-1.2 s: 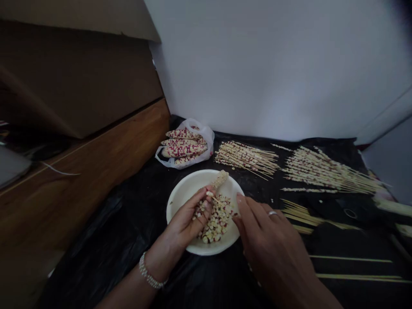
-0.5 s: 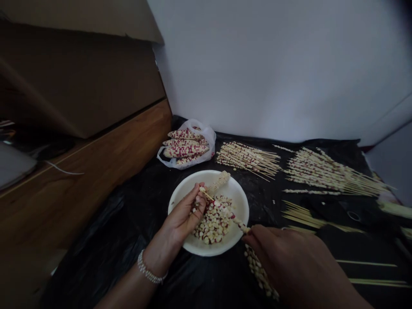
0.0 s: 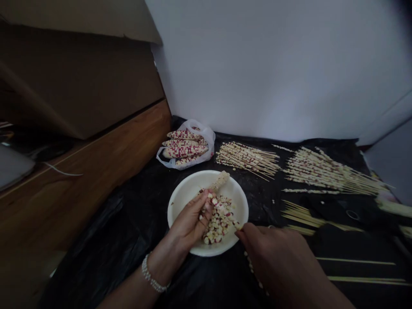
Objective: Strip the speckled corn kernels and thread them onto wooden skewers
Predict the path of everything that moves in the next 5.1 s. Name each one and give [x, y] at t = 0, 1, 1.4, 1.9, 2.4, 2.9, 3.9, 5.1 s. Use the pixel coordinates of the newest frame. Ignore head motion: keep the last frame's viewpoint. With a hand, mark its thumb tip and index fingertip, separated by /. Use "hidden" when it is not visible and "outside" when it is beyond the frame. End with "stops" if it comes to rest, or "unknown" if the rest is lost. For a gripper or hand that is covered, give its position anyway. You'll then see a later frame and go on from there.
wooden skewer threaded with corn kernels: [229, 216] [228, 203] [229, 201] [229, 201] [228, 205] stops
handful of loose corn kernels: [205, 212] [208, 217] [209, 219] [210, 214] [208, 214] [208, 212] [208, 213] [212, 219]
right hand: [259, 243]/[248, 247] [253, 220]/[234, 200] [252, 220]/[233, 201] [250, 218]/[234, 202] [250, 222]/[233, 209] [252, 224]/[234, 209] [247, 226]/[232, 207] [244, 227]/[229, 206]

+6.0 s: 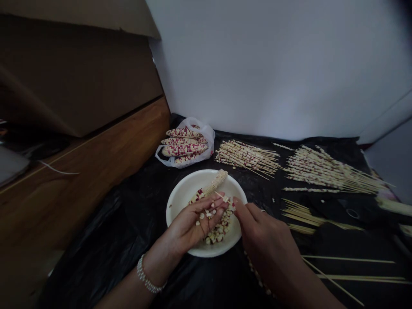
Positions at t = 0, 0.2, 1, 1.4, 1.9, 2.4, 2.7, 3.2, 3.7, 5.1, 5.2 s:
handful of loose corn kernels: [206, 215] [206, 214] [206, 212] [206, 210] [206, 211] [207, 213] [210, 215] [205, 208] [200, 206] [203, 214] [203, 216]
left hand: [213, 204]/[218, 192] [213, 204]/[218, 193] [212, 198]/[214, 191] [211, 197]/[212, 190] [212, 198]/[212, 190] [213, 200]/[212, 193] [219, 202]/[216, 199] [209, 196]/[208, 189] [207, 195]/[208, 190] [213, 209]/[218, 191] [213, 208]/[218, 192]
right hand: [248, 223]/[233, 208] [247, 224]/[233, 209] [248, 223]/[232, 204] [249, 223]/[232, 205] [246, 225]/[231, 205] [246, 226]/[231, 203] [242, 225]/[228, 204] [250, 227]/[237, 215] [252, 220]/[242, 214] [245, 212]/[235, 202] [244, 212]/[236, 202]

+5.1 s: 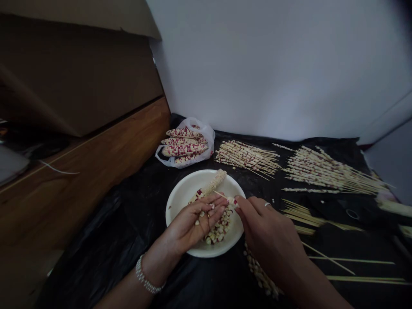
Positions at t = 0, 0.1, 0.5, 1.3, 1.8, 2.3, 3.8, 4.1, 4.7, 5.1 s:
left hand: [213, 209]/[219, 191] [213, 207]/[218, 192] [210, 197]/[215, 192] [212, 198]/[214, 191] [212, 197]/[213, 191] [212, 199]/[213, 191] [215, 213]/[221, 195] [217, 206]/[220, 197] [211, 197]/[214, 189] [212, 198]/[214, 190]
right hand: [245, 212]/[236, 201] [245, 212]/[236, 201] [245, 213]/[235, 203] [247, 218]/[235, 204] [247, 218]/[235, 204] [247, 219]/[234, 206] [247, 218]/[236, 202] [246, 220]/[233, 204] stops

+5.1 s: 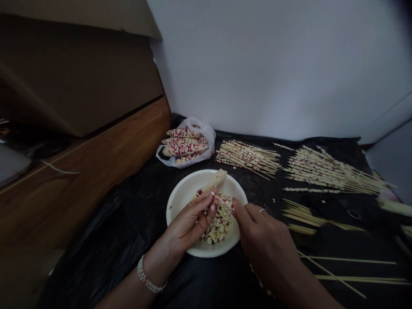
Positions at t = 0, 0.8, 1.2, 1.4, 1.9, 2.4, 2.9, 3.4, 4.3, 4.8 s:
left hand: [212, 198]/[214, 190] [211, 196]/[211, 192] [211, 197]/[211, 192] [212, 197]/[211, 192] [213, 198]/[212, 194] [215, 198]/[218, 193] [216, 201]/[219, 200] [216, 206]/[219, 196] [212, 199]/[213, 190] [213, 199]/[213, 189]

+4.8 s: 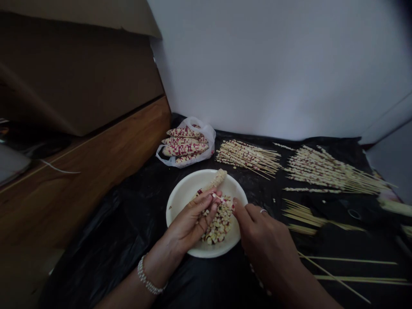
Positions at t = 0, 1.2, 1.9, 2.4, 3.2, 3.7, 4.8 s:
handful of loose corn kernels: [206, 213] [205, 212] [205, 213] [208, 214] [212, 223] [208, 222] [209, 214]
left hand: [212, 199]/[213, 189] [212, 199]/[213, 193] [213, 199]/[212, 195] [216, 202]/[215, 200] [219, 208]/[226, 207] [220, 211]/[221, 201] [215, 205]/[216, 197]

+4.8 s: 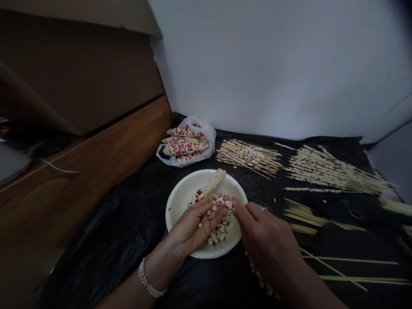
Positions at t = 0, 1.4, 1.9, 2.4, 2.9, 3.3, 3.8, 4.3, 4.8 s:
left hand: [215, 204]/[217, 196] [211, 198]/[209, 193] [212, 199]/[210, 193] [216, 210]/[217, 189] [209, 196]/[216, 192] [215, 206]/[216, 191] [212, 200]/[214, 191] stops

